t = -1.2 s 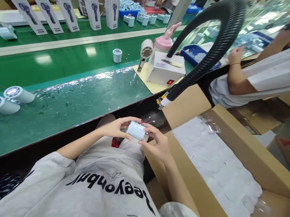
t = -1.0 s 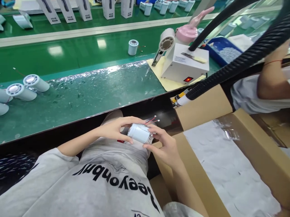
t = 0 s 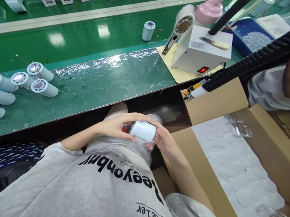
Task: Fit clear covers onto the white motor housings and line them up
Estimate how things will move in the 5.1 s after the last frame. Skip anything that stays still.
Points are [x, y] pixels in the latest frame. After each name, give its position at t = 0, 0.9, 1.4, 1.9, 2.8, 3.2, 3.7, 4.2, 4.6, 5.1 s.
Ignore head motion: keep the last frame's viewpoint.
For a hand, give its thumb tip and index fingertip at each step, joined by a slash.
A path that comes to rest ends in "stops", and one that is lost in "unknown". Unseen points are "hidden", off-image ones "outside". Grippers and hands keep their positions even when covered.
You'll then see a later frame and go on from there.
white motor housing: [144, 131] [143, 131] [146, 133] [144, 133] [138, 125] [140, 87] [143, 33] stops
clear plastic cover: [153, 135] [150, 134] [148, 135] [146, 135] [140, 126] [141, 89] [142, 35] stops
white motor housing: [44, 88] [44, 88] [44, 88] [44, 88] [44, 88] [44, 88] [44, 88] [65, 96] [118, 126] [123, 129]
clear plastic cover: [243, 131] [243, 131] [243, 131] [243, 131] [243, 131] [243, 134] [204, 127] [166, 120] [138, 115] [142, 120]
left hand: [137, 144]/[154, 121] [139, 143]/[151, 120] [136, 145]/[150, 121] [137, 144]/[148, 118] [146, 120]/[144, 113] unknown
right hand: [156, 126]/[147, 129] [143, 146]/[147, 127] [145, 144]/[145, 128] [143, 147]/[149, 128] [163, 137]/[166, 129] [248, 127]/[252, 127] unknown

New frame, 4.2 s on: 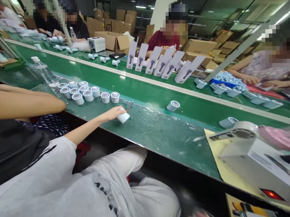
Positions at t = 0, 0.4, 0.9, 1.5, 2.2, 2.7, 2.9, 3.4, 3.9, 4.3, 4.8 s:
white motor housing: [123, 116] [144, 170] [146, 176] [153, 176] [159, 183] [160, 187] [160, 188] [158, 190] [176, 191] [177, 182] [181, 188]
clear plastic cover: outside [162, 173] [165, 183] [163, 187] [168, 195] [171, 199] [171, 199] [168, 204] [183, 211] hidden hidden
left hand: [128, 112]/[126, 115] [152, 174]/[150, 172] [159, 174]/[154, 178] [147, 189]/[163, 179] [151, 195]/[171, 182] [148, 197]/[172, 187] [148, 197]/[171, 188] [147, 199]/[172, 190] [167, 198]/[185, 187] [182, 177]/[179, 179] [182, 180]/[181, 183]
right hand: [178, 199]/[179, 183] [155, 175]/[152, 162] [155, 182]/[157, 168] [166, 184]/[166, 197] [156, 200]/[165, 188] [165, 202]/[168, 189] [169, 200]/[168, 188] [173, 192]/[161, 190] [191, 200]/[175, 193] unknown

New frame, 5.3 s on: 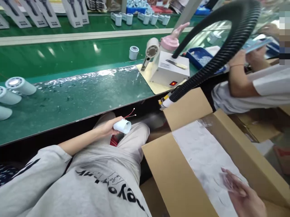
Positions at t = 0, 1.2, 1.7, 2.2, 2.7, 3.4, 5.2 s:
white motor housing: [122, 126] [117, 131] [117, 131] [118, 136] [118, 137] [118, 137] [81, 45]
clear plastic cover: [230, 182] [126, 131] [126, 134] [128, 137] [127, 138] [128, 139] [84, 49]
left hand: [125, 116]/[124, 123] [118, 142]/[127, 124] [118, 140]/[125, 122] [115, 149]/[127, 127] [115, 149]/[127, 128] [114, 150]/[126, 129] [94, 43]/[82, 52]
right hand: [241, 174]/[229, 179] [125, 129]/[128, 133] [122, 141]/[123, 130] [123, 144]/[126, 130] [126, 136]/[127, 131] [128, 126]/[123, 135] unknown

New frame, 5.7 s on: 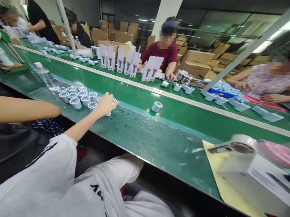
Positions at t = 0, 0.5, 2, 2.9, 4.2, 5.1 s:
white motor housing: [108, 112] [126, 131] [149, 194] outside outside outside
clear plastic cover: hidden [179, 211] [157, 209] outside outside outside
left hand: [119, 103]/[114, 100] [128, 125]/[128, 129] [140, 207]/[164, 192] outside/[217, 214] outside outside/[192, 216]

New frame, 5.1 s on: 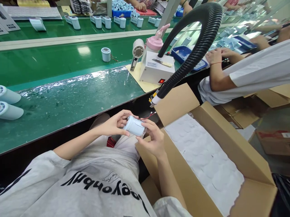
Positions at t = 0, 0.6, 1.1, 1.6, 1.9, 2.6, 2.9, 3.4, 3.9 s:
white motor housing: [135, 126] [127, 134] [125, 137] [125, 139] [125, 140] [125, 141] [125, 138] [126, 141] [127, 143]
clear plastic cover: [142, 131] [134, 138] [134, 140] [134, 141] [134, 142] [134, 143] [131, 140] [129, 143] [129, 144]
left hand: [131, 136]/[133, 117] [123, 147]/[134, 126] [120, 149]/[133, 128] [119, 152]/[132, 129] [119, 153]/[132, 131] [119, 153]/[132, 134] [121, 150]/[131, 130] [118, 152]/[131, 128] [119, 158]/[132, 128]
right hand: [137, 135]/[141, 125] [130, 143]/[133, 133] [130, 147]/[132, 132] [131, 142]/[132, 132] [133, 137]/[131, 135] [134, 130]/[123, 144] [133, 148]/[128, 132] [129, 150]/[128, 135] [128, 157]/[134, 134]

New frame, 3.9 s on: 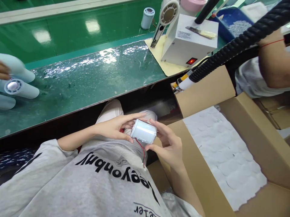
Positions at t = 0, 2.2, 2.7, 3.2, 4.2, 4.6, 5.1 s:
white packing sheet: [224, 156] [252, 168] hidden outside hidden hidden hidden
right hand: [144, 146]/[153, 123] outside/[288, 179] outside outside [223, 135]/[223, 136] [243, 135]/[242, 136] [243, 136]/[237, 138]

